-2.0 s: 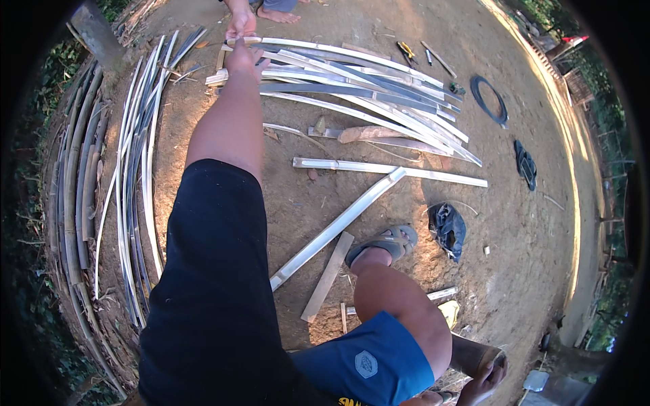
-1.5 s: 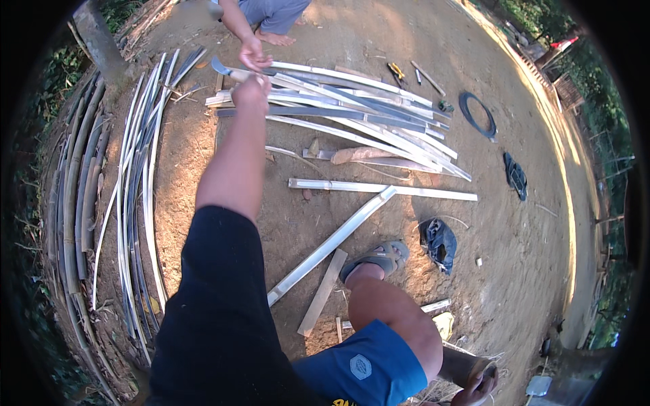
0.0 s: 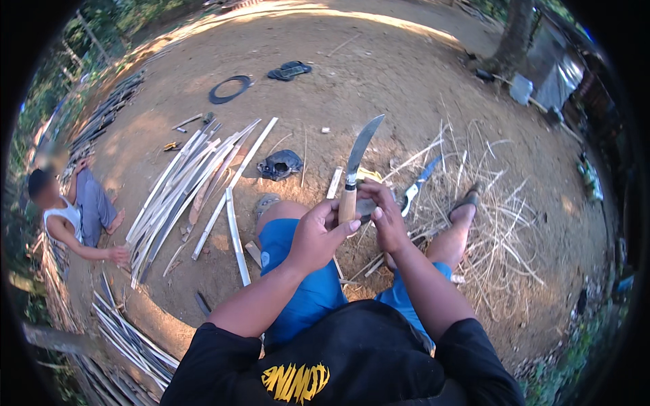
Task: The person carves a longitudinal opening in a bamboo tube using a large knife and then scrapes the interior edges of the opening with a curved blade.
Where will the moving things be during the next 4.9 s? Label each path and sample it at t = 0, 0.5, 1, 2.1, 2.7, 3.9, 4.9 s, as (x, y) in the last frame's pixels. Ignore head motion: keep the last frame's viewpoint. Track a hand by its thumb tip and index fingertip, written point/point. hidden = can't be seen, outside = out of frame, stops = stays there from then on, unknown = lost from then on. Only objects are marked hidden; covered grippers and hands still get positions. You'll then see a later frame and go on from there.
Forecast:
curved knife with wooden handle: (352, 175) (378, 169) (382, 220) (329, 228) (324, 220) (331, 215) (336, 223)
dark bamboo tube with slot: (367, 211) (354, 207) (339, 203) (325, 211) (329, 208) stops
left hand: (355, 223)/(352, 207) (351, 184)/(347, 168) (327, 161)/(320, 144) (286, 192)/(283, 182) (290, 198)/(291, 183) (281, 186)/(282, 175) (288, 189)/(291, 174)
right hand: (370, 212)/(364, 189) (364, 184)/(355, 182) (381, 236)/(381, 233) (331, 240)/(329, 246) (329, 230)/(327, 240) (329, 237)/(326, 236) (338, 244)/(337, 244)

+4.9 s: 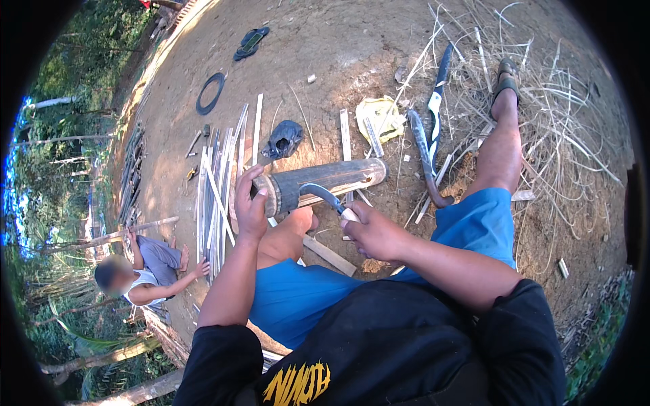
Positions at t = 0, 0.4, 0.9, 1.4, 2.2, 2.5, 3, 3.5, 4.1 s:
curved knife with wooden handle: (332, 200) (338, 213) (344, 219) (325, 198) (325, 202) (340, 181) (358, 180) (349, 174) (345, 172)
dark bamboo tube with slot: (323, 182) (327, 188) (322, 185) (309, 179) (312, 169) (316, 165) (313, 167) (311, 165) (308, 164)
left hand: (265, 190)/(263, 171) (277, 202)/(270, 191) (283, 213)/(276, 200) (267, 205)/(264, 193) (269, 178)/(265, 169) (272, 170)/(274, 159) stops
right hand: (342, 225)/(344, 222) (347, 236)/(350, 235) (353, 240)/(356, 240) (337, 217)/(342, 219) (327, 232)/(328, 228) (349, 203)/(352, 211) (370, 191)/(370, 183) (360, 183)/(359, 171) (362, 180)/(360, 169)

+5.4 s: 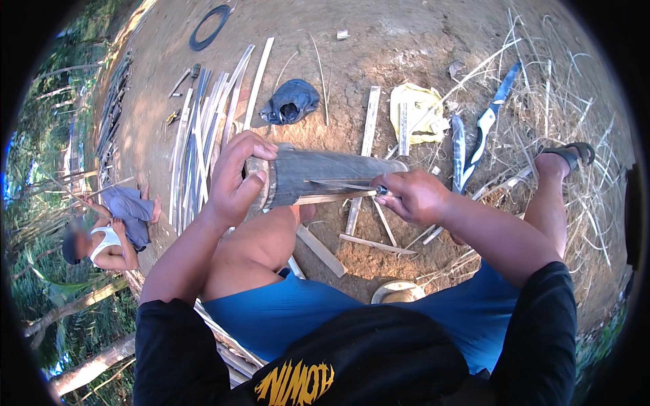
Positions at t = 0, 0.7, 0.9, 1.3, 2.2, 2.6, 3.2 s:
curved knife with wooden handle: (361, 187) (344, 170) (338, 163) (347, 165) (338, 176) (324, 187) (320, 192)
dark bamboo tube with slot: (329, 177) (316, 168) (313, 170) (312, 167) (330, 162) stops
left hand: (265, 176)/(268, 156) (257, 162)/(265, 146) (254, 168)/(261, 152) (250, 163)/(256, 147) (245, 143)/(260, 130) (240, 146)/(255, 136) (237, 145)/(251, 135)
right hand: (379, 200)/(375, 183) (366, 182)/(379, 174) (360, 176)/(366, 160) (365, 179)/(365, 163) (357, 202)/(363, 186) (346, 218)/(352, 202) (342, 223)/(346, 211)

